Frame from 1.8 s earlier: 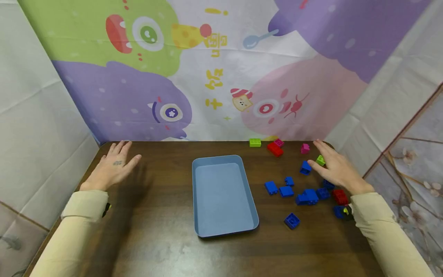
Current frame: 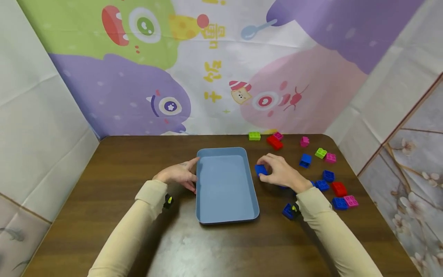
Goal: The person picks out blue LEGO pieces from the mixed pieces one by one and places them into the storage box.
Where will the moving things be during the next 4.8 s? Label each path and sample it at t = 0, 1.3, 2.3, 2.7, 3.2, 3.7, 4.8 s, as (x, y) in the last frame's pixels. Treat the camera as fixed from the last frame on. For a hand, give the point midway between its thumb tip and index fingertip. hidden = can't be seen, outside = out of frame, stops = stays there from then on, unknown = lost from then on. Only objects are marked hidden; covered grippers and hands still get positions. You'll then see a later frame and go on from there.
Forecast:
blue LEGO brick: (261, 170) (242, 177) stops
small blue LEGO brick: hidden hidden (250, 173) (245, 190) (246, 190) stops
blue LEGO brick: (286, 184) (286, 184) (286, 184) (286, 184) (286, 184) (286, 184) (275, 177)
right hand: (255, 170) (269, 164) (244, 174) (238, 190) (239, 191) (241, 180) (265, 176)

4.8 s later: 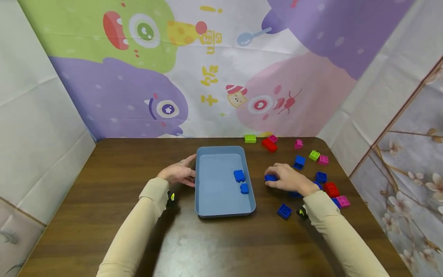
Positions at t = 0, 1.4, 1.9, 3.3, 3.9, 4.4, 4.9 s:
blue LEGO brick: (271, 178) (243, 205) stops
blue LEGO brick: (299, 162) (299, 162) (299, 162) (296, 161) (259, 159) (237, 160) (237, 160)
right hand: (261, 178) (236, 203) (254, 169) (288, 162) (254, 156) (230, 160) (231, 159)

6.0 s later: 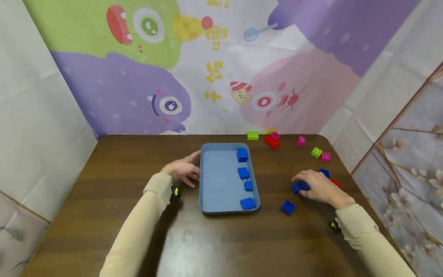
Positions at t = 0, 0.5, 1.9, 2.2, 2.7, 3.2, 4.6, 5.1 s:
small blue LEGO brick: (296, 189) (295, 186) (229, 203) stops
blue LEGO brick: (288, 208) (288, 208) (288, 208) (288, 208) (288, 208) (288, 208) (240, 182) (229, 186)
right hand: (289, 185) (287, 186) (221, 203) (223, 193) (258, 180) (288, 191) (231, 182) (221, 185)

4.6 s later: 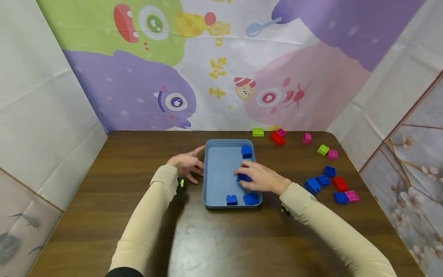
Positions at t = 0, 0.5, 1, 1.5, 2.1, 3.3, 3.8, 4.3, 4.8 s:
blue LEGO brick: (243, 178) (232, 182) stops
blue LEGO brick: (313, 185) (313, 185) (313, 185) (310, 185) (308, 185) (237, 156) (229, 162) stops
right hand: (235, 178) (225, 181) (228, 176) (284, 172) (299, 180) (232, 155) (226, 162) (249, 154) (306, 154)

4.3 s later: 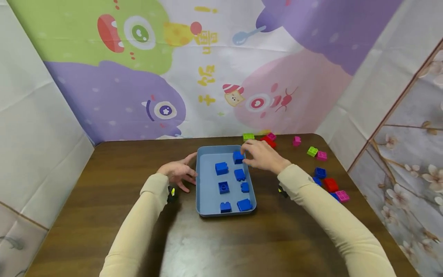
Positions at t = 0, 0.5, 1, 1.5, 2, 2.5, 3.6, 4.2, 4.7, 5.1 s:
blue LEGO brick: (320, 173) (320, 173) (318, 167) (297, 159) (262, 150) (224, 150) (218, 158) stops
blue LEGO brick: (317, 181) (317, 181) (317, 181) (317, 181) (317, 181) (317, 181) (317, 181) (317, 181) (315, 182) (306, 176)
right hand: (240, 159) (296, 157) (306, 168) (288, 161) (255, 152) (219, 151) (228, 149) (292, 166) (304, 181) (296, 175)

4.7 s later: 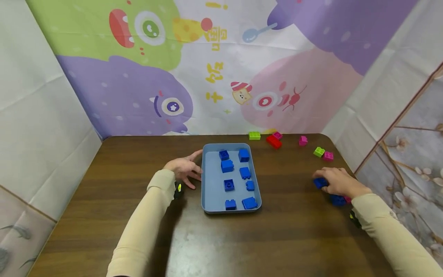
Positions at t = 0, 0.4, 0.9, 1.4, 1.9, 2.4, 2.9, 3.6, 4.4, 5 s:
blue LEGO brick: (320, 182) (311, 176) (253, 159) (221, 159) (212, 166) stops
blue LEGO brick: (338, 200) (338, 200) (338, 200) (338, 200) (338, 200) (338, 200) (338, 199) (339, 198) (312, 176) (235, 172)
right hand: (310, 181) (301, 174) (249, 159) (216, 159) (208, 165) (206, 162) (259, 153) (328, 194) (302, 176) (230, 172)

